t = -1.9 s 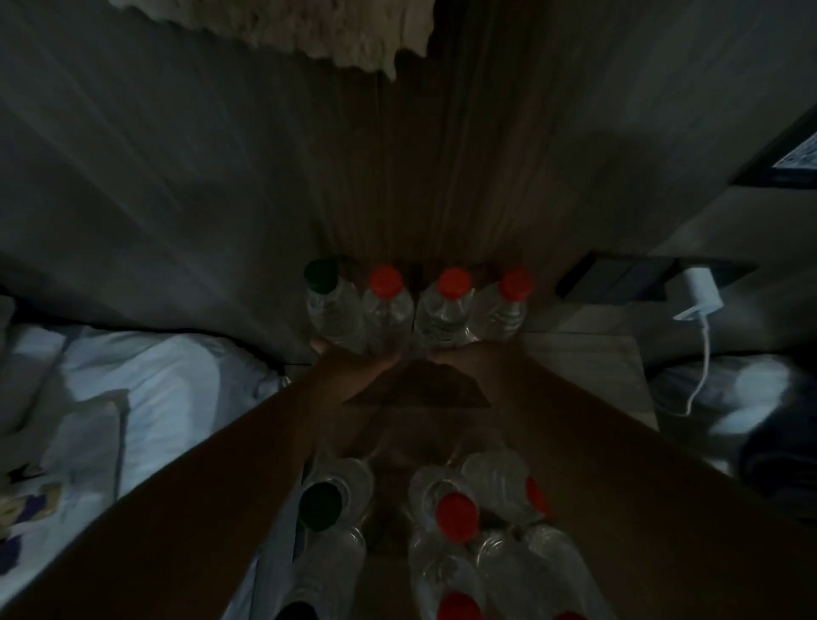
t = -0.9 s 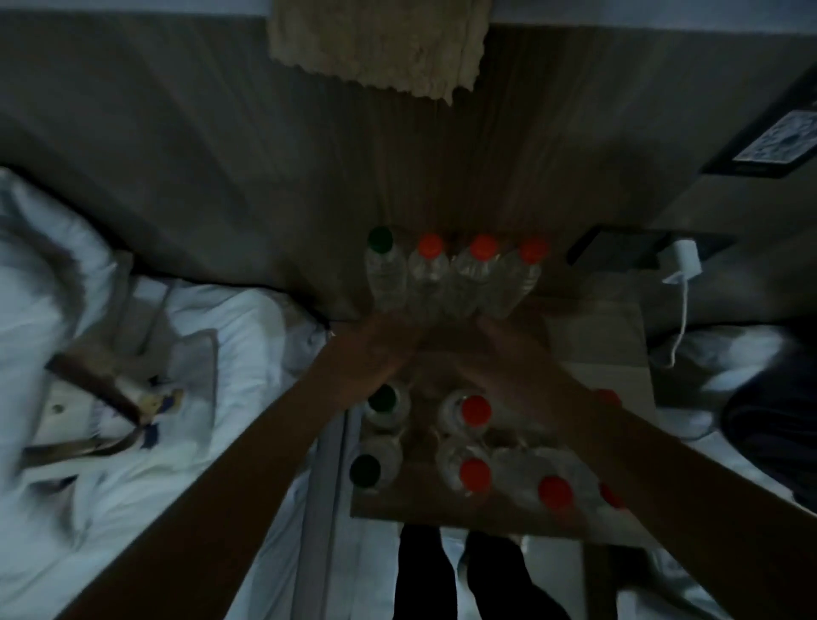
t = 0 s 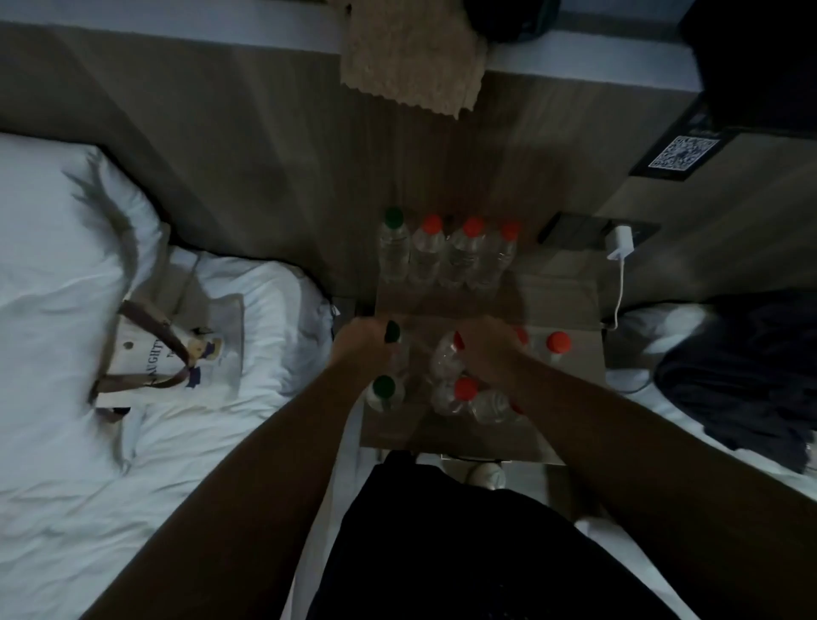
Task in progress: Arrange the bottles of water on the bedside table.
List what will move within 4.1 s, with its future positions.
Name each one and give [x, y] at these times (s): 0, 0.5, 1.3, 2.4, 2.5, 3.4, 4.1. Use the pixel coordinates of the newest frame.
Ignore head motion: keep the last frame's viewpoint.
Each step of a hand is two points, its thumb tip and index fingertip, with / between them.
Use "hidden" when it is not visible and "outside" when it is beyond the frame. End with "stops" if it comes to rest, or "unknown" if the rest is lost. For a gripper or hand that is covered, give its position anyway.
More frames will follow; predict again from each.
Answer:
green-capped water bottle: [393, 348] [391, 293] [395, 268] [396, 275] stops
red-capped water bottle: [448, 355] [433, 303] [421, 280] stops
red-capped water bottle: [517, 339] [517, 339] [517, 339] [517, 339] [517, 339] [507, 343] [475, 316]
red-capped water bottle: [550, 349] [550, 349] [550, 349] [550, 349] [550, 349] [545, 352] [513, 317]
left hand: [398, 339]/[388, 328] [394, 277]/[384, 281] [398, 260]/[395, 242] [504, 316]/[474, 314] [518, 336]/[498, 318] [522, 342]/[508, 340] [488, 300]/[476, 306]
right hand: [463, 341]/[465, 336] [441, 282]/[447, 284] [426, 259]/[431, 256] [556, 341]/[561, 317] [561, 349]/[564, 328] [555, 352]/[556, 347] [517, 311]/[526, 308]

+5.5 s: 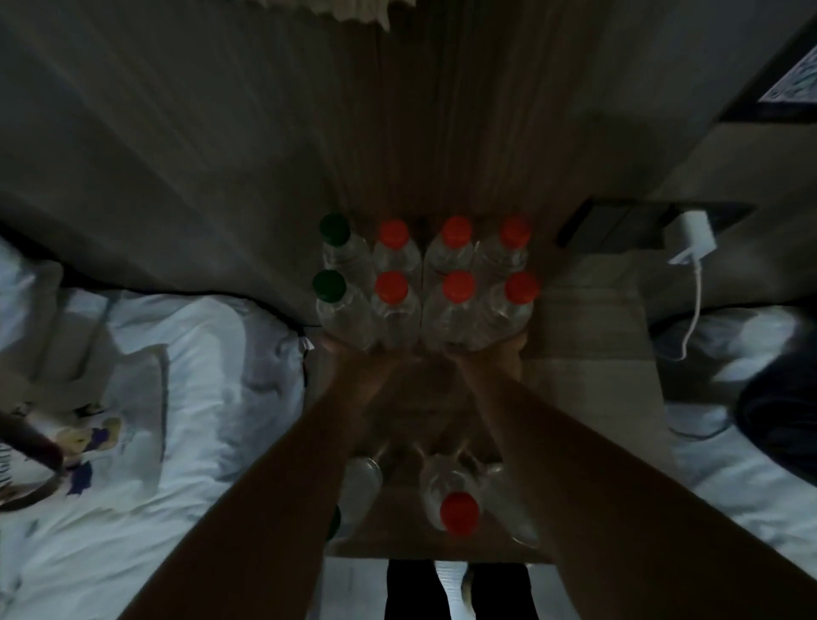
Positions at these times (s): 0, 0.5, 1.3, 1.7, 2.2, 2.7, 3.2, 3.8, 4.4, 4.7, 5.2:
green-capped water bottle: [354, 496] [354, 496] [331, 514] [335, 505] [324, 415] [332, 360] [339, 365] stops
red-capped water bottle: [451, 495] [451, 495] [452, 495] [452, 489] [421, 399] [399, 364] [411, 363] [414, 359] [388, 343] stops
red-capped water bottle: [511, 504] [511, 504] [511, 504] [511, 504] [511, 504] [511, 504] [511, 504] [511, 504] [511, 504] [545, 544] [568, 537]
red-capped water bottle: [611, 513] [611, 513] [611, 513] [611, 513] [611, 513] [611, 513] [611, 513] [611, 513] [611, 513] [610, 527] [596, 526]
right hand: [452, 344]/[512, 325] [437, 338]/[518, 328] [411, 513]/[435, 445] [419, 521]/[437, 470] [390, 402]/[402, 381] [367, 362]/[385, 336] [373, 396]/[404, 357] [381, 379]/[402, 354] [473, 578]/[487, 488] [663, 590]/[656, 500] [665, 594]/[640, 548]

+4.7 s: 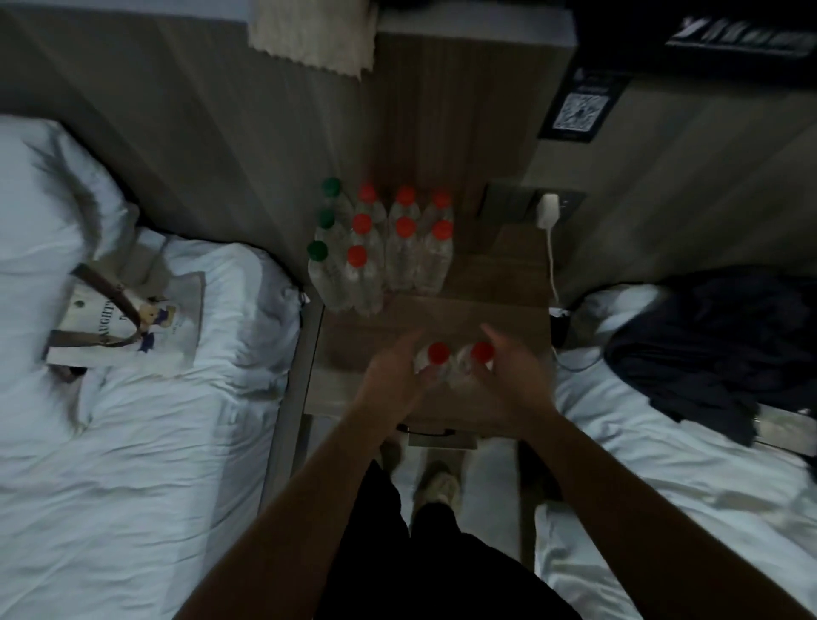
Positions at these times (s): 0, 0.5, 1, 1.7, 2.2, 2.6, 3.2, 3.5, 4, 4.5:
red-capped water bottle: [431, 363] [447, 366] [437, 369] [413, 324] [401, 292] [402, 293] [396, 290] [396, 290] [396, 287] [398, 278]
red-capped water bottle: [472, 363] [468, 368] [466, 368] [448, 327] [426, 290] [425, 291] [429, 296] [429, 296] [432, 290] [433, 281]
left hand: [442, 361]/[431, 334] [445, 364]/[446, 350] [430, 369]/[428, 357] [411, 301]/[410, 291] [395, 267]/[400, 259] [397, 271]/[400, 255] [369, 340]/[339, 326] [365, 329]/[337, 308] [366, 299]/[326, 278] [365, 300]/[327, 276]
right hand: [471, 355]/[481, 324] [480, 370]/[478, 360] [482, 366]/[477, 346] [451, 317]/[459, 303] [429, 277]/[437, 258] [423, 284]/[432, 265] [407, 334]/[441, 311] [396, 336]/[431, 316] [388, 312]/[442, 300] [392, 305]/[443, 293]

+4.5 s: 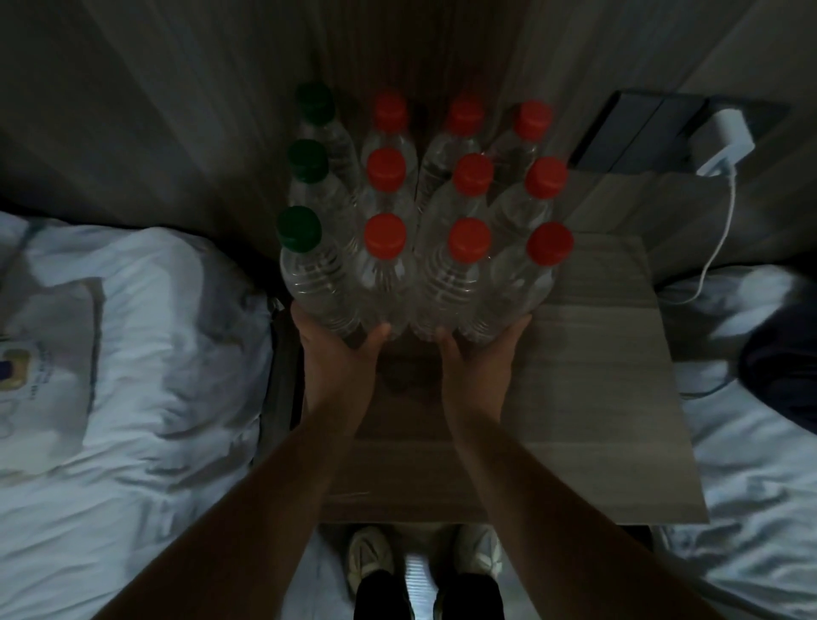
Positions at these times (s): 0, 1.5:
left hand: [388, 318]/[315, 279] [390, 324]/[302, 295]

